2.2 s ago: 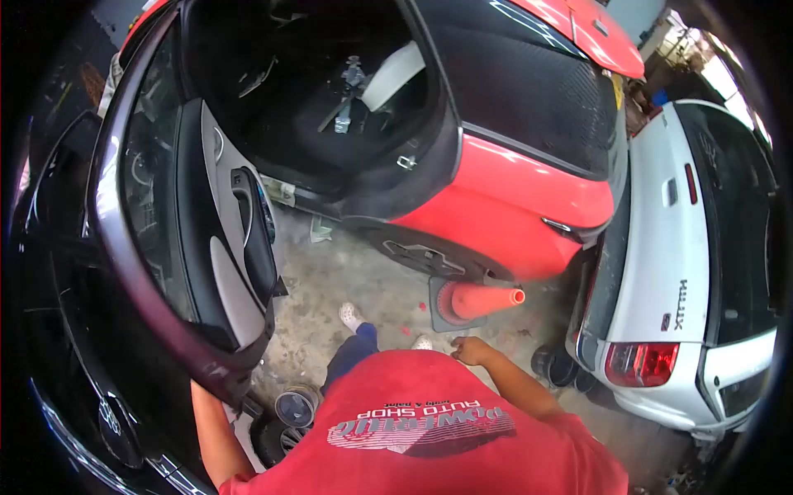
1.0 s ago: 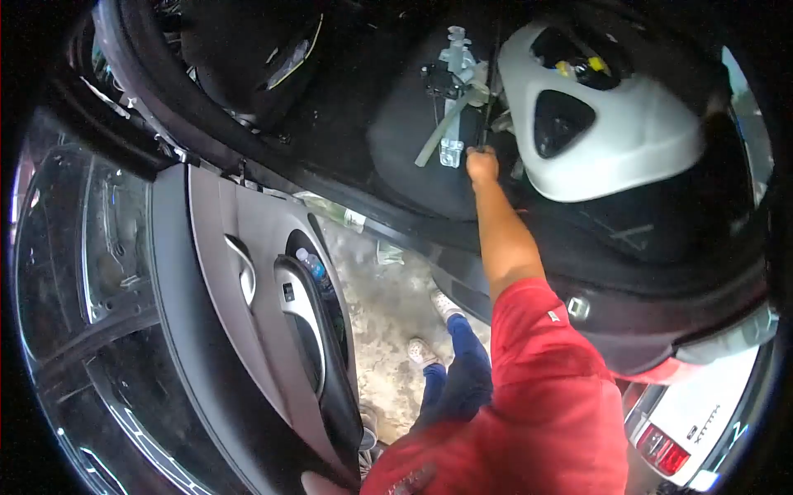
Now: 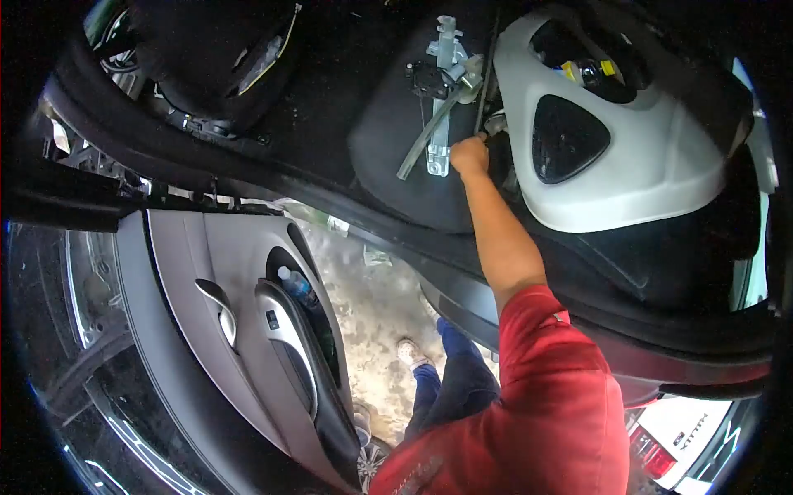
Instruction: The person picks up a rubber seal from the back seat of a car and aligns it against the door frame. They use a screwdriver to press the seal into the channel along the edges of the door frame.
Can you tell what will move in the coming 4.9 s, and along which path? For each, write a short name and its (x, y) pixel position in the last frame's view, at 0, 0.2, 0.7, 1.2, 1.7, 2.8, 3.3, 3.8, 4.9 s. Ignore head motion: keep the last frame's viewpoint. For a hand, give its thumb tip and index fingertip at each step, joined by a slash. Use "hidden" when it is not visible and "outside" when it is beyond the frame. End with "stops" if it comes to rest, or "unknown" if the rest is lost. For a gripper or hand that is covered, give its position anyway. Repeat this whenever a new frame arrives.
long black rubber seal strip: (487, 74) (488, 78) (470, 84) (488, 49) (559, 311) (508, 443) (530, 448) (525, 429) (551, 463)
small gray plastic handle cup: hidden hidden (491, 88) (463, 28) (528, 234) (482, 419) (429, 346) (461, 211) (450, 199)
left hand: (332, 427)/(336, 427) (337, 427)/(340, 427) (344, 433)/(347, 430) (352, 440)/(353, 435) (374, 465)/(373, 458) (486, 419)/(485, 415) (411, 346)/(412, 344) (462, 196)/(443, 203) (459, 340)/(455, 326)
right hand: (461, 143)/(481, 138) (463, 146)/(485, 135) (438, 138)/(470, 113) (434, 83)/(435, 79) (519, 397)/(510, 384) (563, 477)/(565, 472) (584, 481)/(581, 474) (565, 490)/(562, 475) outside/(565, 490)

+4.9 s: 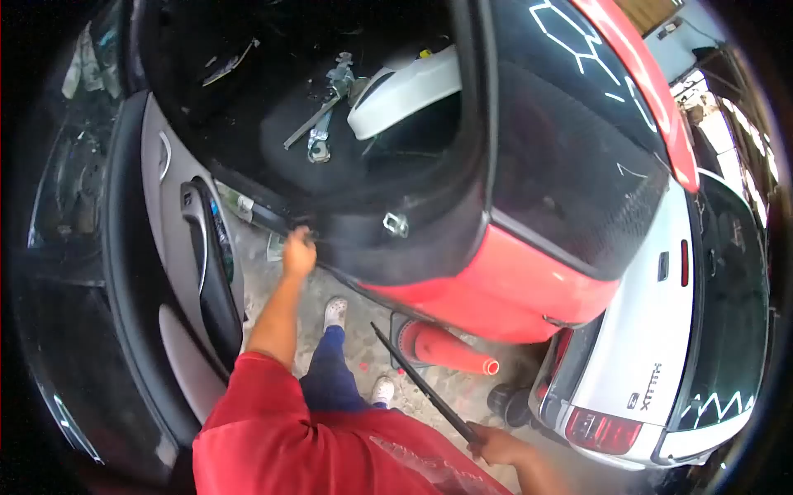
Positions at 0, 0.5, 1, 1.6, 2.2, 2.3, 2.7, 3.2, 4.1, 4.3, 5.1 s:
long black rubber seal strip: (428, 390) (481, 492) outside hidden hidden hidden hidden hidden hidden hidden hidden
red and gray rear car door: (139, 266) (186, 304) (241, 158) stops
left hand: (310, 241)/(307, 229) (396, 458)/(405, 434) outside unknown
right hand: (470, 450)/(466, 437) outside/(495, 490) unknown

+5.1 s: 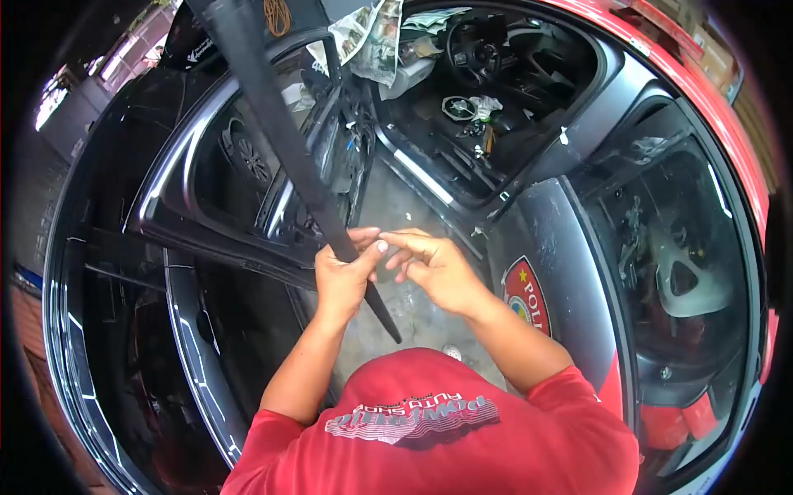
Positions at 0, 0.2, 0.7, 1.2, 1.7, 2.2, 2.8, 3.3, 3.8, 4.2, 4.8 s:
long black rubber seal strip: (325, 217) (335, 213) (336, 218) (358, 211) (364, 208) (310, 223) (325, 211) (344, 217) (377, 227) (412, 231) (426, 234)
left hand: (381, 243)/(374, 232) (386, 241)/(385, 239) (387, 250)/(387, 256) (409, 265)/(403, 269) (410, 273)/(402, 279) (372, 265)/(375, 278) (392, 261)/(395, 251) (391, 243)/(390, 244) (376, 183)/(382, 187) (399, 166)/(403, 168) (397, 166)/(403, 157)
right hand: (407, 268)/(380, 237) (411, 285)/(388, 240) (440, 227)/(436, 214) (380, 174)/(382, 159) (378, 174)/(386, 175) (436, 179)/(430, 197) (412, 255)/(412, 251) (417, 262)/(405, 242) (442, 263)/(434, 272) (450, 284)/(430, 301) (465, 287)/(446, 303)

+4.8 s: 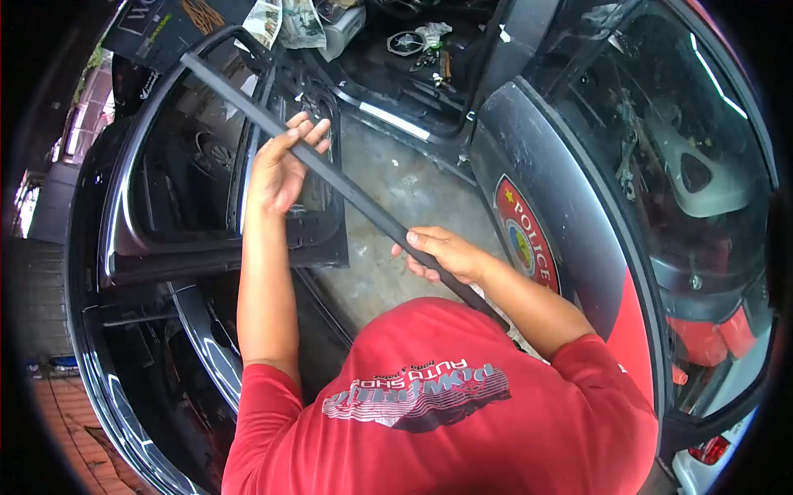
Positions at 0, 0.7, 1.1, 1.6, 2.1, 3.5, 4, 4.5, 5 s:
long black rubber seal strip: (347, 188) (403, 184) (412, 193) (395, 182) (380, 179) (358, 159) (353, 163) (356, 166) (422, 146)
left hand: (293, 131)/(303, 119) (324, 216)/(331, 205) (337, 188)/(337, 189) (364, 158)/(340, 135) (345, 144)/(339, 142) (329, 145)/(333, 149) (325, 154)/(317, 151) (324, 148)/(319, 147) (291, 161)/(301, 174)
right hand: (409, 232)/(397, 253) (421, 192)/(406, 214) (417, 181)/(405, 208) (411, 188)/(397, 212) (388, 203)/(400, 221) (387, 197)/(390, 213) (380, 208)/(393, 218) (374, 223)/(395, 203) (435, 122)/(404, 152)

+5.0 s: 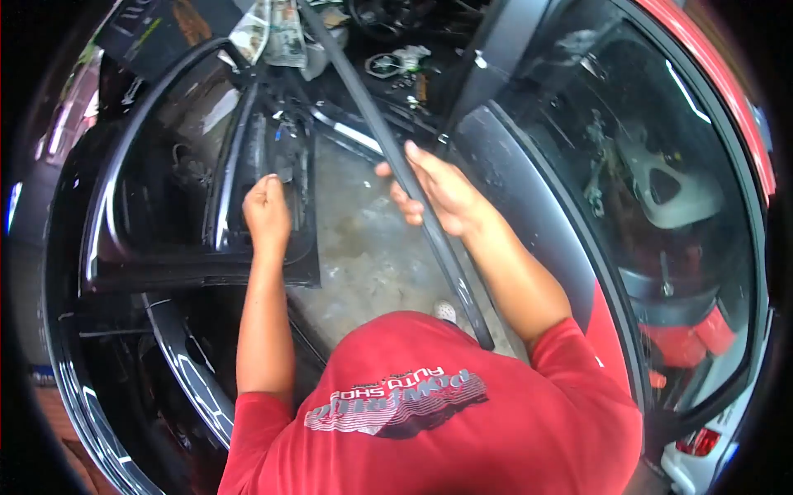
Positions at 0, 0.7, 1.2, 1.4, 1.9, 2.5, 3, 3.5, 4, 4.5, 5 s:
long black rubber seal strip: (399, 167) (410, 183) (357, 147) (341, 143) (324, 149) (311, 154) (303, 148) (294, 164) (290, 165) (292, 169) (305, 162)
left hand: (273, 178)/(282, 191) (304, 186)/(310, 193) (301, 169)/(299, 151) (313, 143)/(306, 124) (305, 119)/(309, 114) (291, 126)/(297, 121) (287, 134)/(287, 114) (264, 131)/(278, 135) (268, 148)/(262, 128) (229, 129)/(255, 141) (242, 157)/(249, 163)
right hand: (412, 144)/(382, 173) (400, 137)/(383, 166) (378, 186)/(373, 197) (368, 197)/(375, 210) (344, 218)/(366, 193) (339, 212)/(351, 209) (339, 206)/(333, 210) (320, 230)/(333, 214) (329, 230)/(334, 225) (326, 238)/(340, 215) (336, 232)/(350, 216)

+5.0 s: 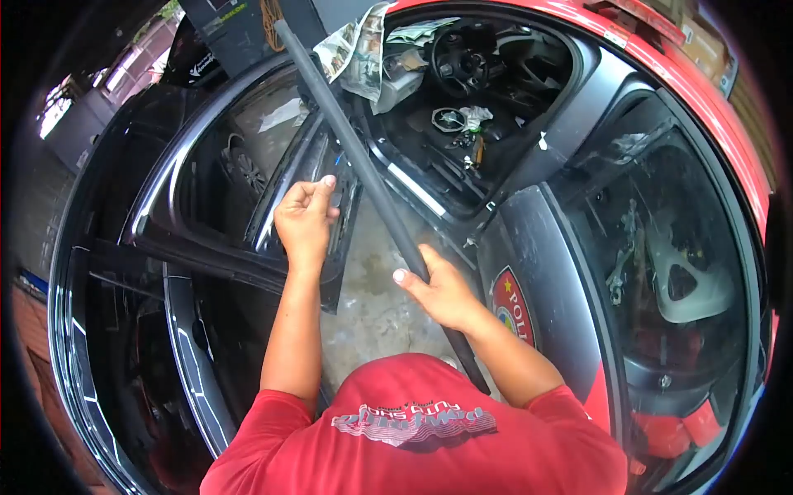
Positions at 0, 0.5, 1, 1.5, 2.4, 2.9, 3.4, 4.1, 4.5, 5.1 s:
long black rubber seal strip: (382, 204) (379, 204) (376, 206) (355, 191) (340, 162) (328, 168) (324, 161) (320, 162) (300, 158) (311, 171)
left hand: (325, 180)/(328, 188) (347, 169)/(346, 164) (345, 178)/(339, 174) (341, 181)/(324, 169) (347, 192)/(329, 174) (270, 157)/(278, 181) (251, 139)/(259, 156) (267, 145)/(259, 125) (288, 135)/(272, 117) (286, 122)/(279, 121)
right hand: (395, 274)/(407, 263) (388, 285)/(409, 261) (390, 290)/(407, 259) (388, 305)/(401, 271) (399, 320)/(409, 288) (404, 327)/(412, 300) (412, 334)/(419, 299) (415, 334)/(424, 304) (406, 332)/(416, 304) (393, 315)/(405, 287)

